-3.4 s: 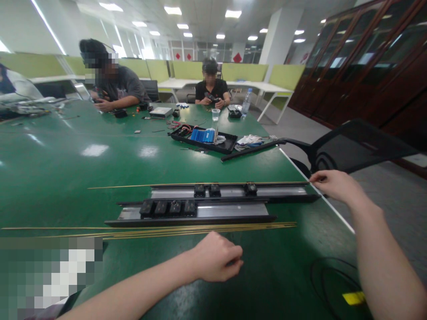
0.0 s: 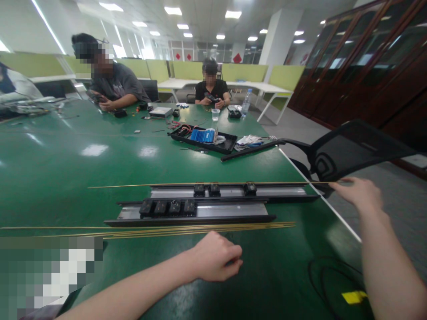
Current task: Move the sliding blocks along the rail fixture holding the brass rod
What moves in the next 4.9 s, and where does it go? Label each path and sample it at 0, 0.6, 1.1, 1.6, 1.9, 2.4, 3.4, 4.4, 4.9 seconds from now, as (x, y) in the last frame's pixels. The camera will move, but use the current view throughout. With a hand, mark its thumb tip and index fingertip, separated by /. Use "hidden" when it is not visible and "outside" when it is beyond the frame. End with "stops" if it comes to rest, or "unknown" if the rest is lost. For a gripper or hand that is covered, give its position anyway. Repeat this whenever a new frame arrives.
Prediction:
right hand: (328, 178)/(340, 181) (332, 181)/(345, 181) (336, 181)/(348, 181) (345, 182)/(358, 177) (351, 185)/(369, 178) (346, 187)/(374, 181) (360, 179)/(375, 170) (258, 184)/(257, 185) (257, 182)/(256, 185)

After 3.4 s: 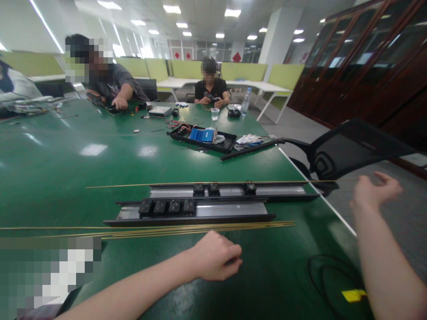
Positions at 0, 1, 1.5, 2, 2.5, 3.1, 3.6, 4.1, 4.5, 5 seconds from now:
right hand: (359, 178)/(374, 169) (258, 183)/(256, 185) (257, 181)/(256, 184) (258, 181)/(256, 184) (259, 182)/(258, 185) (262, 181)/(262, 183) (263, 181)/(264, 184) (265, 181)/(265, 184) (266, 182)/(266, 184) (268, 181)/(268, 184)

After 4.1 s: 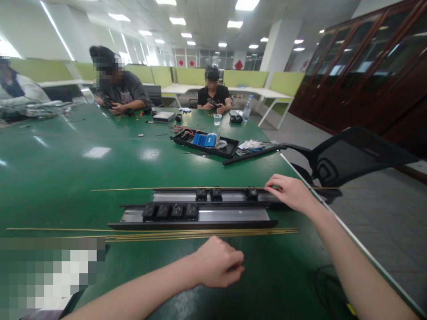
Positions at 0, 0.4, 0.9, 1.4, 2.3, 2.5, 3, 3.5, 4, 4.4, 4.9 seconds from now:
right hand: (266, 187)/(267, 190) (268, 188)/(268, 190) (270, 187)/(270, 190) (273, 188)/(272, 190) (278, 188)/(277, 189) (278, 188)/(278, 189) (279, 188)/(279, 189) (280, 188)/(280, 189) (282, 188)/(282, 188) stops

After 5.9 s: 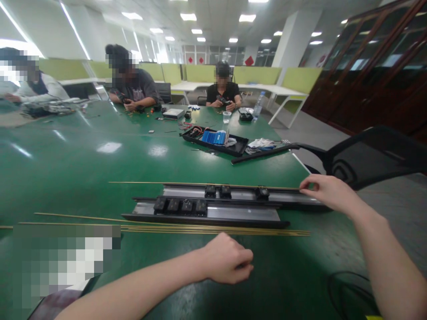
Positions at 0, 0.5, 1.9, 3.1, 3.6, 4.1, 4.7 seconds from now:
left hand: (248, 269)/(240, 266) (247, 270)/(239, 267) (237, 275)/(230, 272) (238, 275)/(230, 271) (248, 262)/(239, 261) stops
right hand: (301, 189)/(302, 189) (301, 189)/(304, 190) (309, 189)/(311, 189) (312, 189)/(313, 189) (315, 190)/(316, 190) (317, 190)/(318, 190) (320, 190)/(322, 189)

